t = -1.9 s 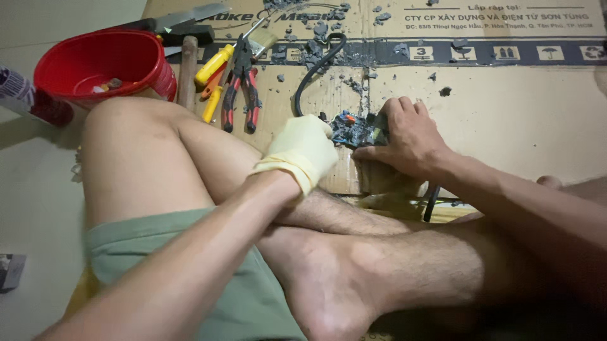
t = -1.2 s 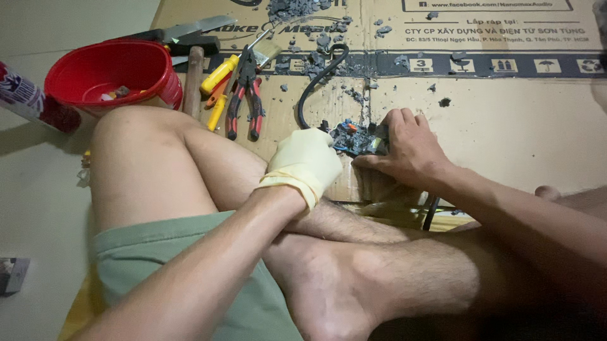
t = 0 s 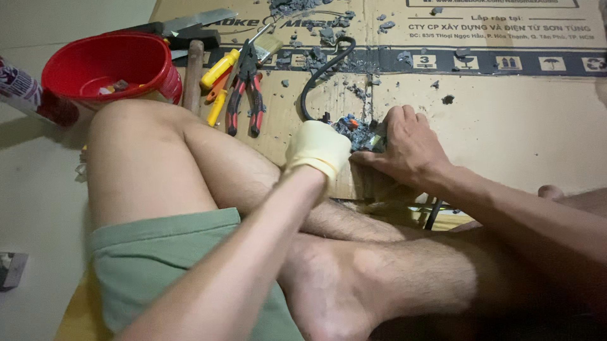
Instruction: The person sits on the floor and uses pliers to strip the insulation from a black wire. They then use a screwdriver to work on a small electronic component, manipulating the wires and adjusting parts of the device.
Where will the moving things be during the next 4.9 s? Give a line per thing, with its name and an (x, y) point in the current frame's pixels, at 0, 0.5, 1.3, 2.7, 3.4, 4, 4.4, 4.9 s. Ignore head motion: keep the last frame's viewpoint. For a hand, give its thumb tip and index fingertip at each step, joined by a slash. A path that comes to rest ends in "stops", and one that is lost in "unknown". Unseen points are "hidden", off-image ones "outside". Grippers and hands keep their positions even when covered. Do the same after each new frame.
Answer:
clear and amber handled screwdriver: hidden hidden hidden (334, 137) (339, 143) (345, 138) (350, 135) (342, 137)
left hand: (338, 140)/(336, 146) (335, 146)/(342, 153) (335, 143)/(337, 148) (347, 150)/(350, 158) (348, 137)/(360, 136) (338, 127)/(340, 133) (349, 139)/(356, 145) (341, 152)/(347, 153)
right hand: (355, 159)/(388, 131) (359, 157)/(388, 135) (357, 158)/(387, 134) (356, 158)/(388, 133) (358, 160)/(391, 134) (367, 161)/(391, 129) (371, 159)/(397, 133) (361, 167)/(388, 133)

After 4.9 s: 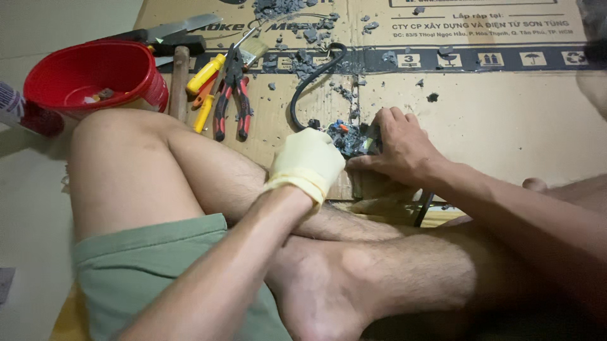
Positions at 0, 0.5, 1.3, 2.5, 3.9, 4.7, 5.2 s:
clear and amber handled screwdriver: (330, 138) (323, 140) (319, 151) hidden (276, 115) (273, 135) (273, 135)
left hand: (329, 153)/(336, 154) (326, 160)/(330, 166) (337, 138)/(344, 148) (322, 153)/(324, 150) (286, 114)/(287, 120) (225, 92)/(214, 98) (233, 101)/(213, 88)
right hand: (351, 167)/(376, 133) (351, 168)/(374, 134) (348, 165)/(374, 132) (349, 169)/(372, 135) (357, 157)/(332, 126) (358, 165)/(380, 126) (367, 161)/(378, 118)

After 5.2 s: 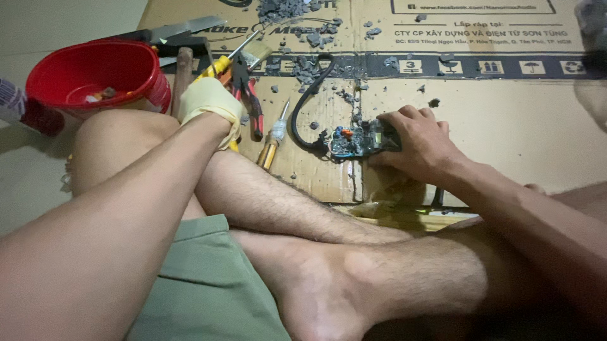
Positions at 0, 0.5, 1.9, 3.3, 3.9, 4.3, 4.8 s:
red and black pliers: (244, 91) (245, 89) (283, 107) (296, 122) (305, 112) (310, 153) (295, 113)
left hand: (237, 102)/(217, 88) (263, 105)/(233, 96) (303, 113)/(300, 120) (299, 118)/(291, 109) (302, 126)/(306, 116) (316, 159)/(312, 169) (307, 113)/(299, 105)
right hand: (369, 164)/(380, 122) (373, 165)/(380, 122) (355, 142)/(390, 126) (364, 156)/(383, 122) (362, 161)/(383, 123) stops

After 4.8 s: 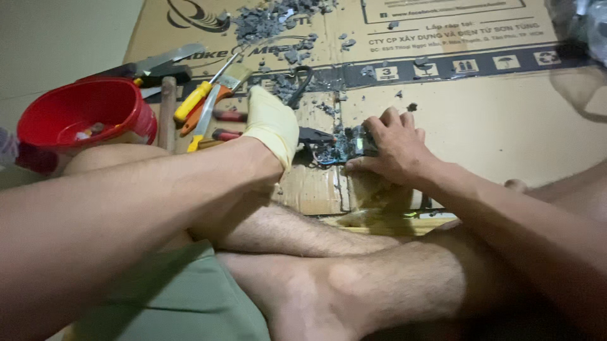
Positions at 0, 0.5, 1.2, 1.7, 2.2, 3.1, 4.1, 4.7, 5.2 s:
red and black pliers: (273, 131) (277, 126) (282, 129) (282, 128) (302, 121) (297, 165) (319, 183) (274, 117) (276, 130)
left hand: (288, 128)/(281, 121) (286, 125)/(280, 120) (284, 124)/(277, 138) (287, 132)/(283, 126) (287, 145)/(280, 125) (298, 193)/(290, 186) (343, 165)/(342, 173) (281, 143)/(265, 134) (270, 154)/(266, 135)
right hand: (346, 171)/(366, 132) (343, 168)/(365, 133) (344, 167)/(365, 133) (345, 167)/(365, 134) (342, 164)/(364, 132) (346, 163)/(365, 130) (344, 158)/(365, 130) (337, 161)/(366, 130) (338, 158)/(364, 130)

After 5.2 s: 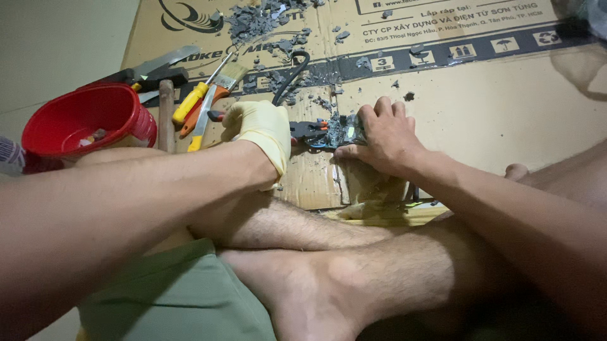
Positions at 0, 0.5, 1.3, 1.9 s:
red and black pliers: (273, 128) (286, 160) (306, 170) (314, 176)
left hand: (268, 153)/(264, 133) (303, 176)/(298, 179) (331, 169)/(329, 171) (338, 180)/(334, 181)
right hand: (336, 153)/(362, 124) (337, 153)/(363, 124) (334, 138)/(355, 117) (349, 109)/(350, 123)

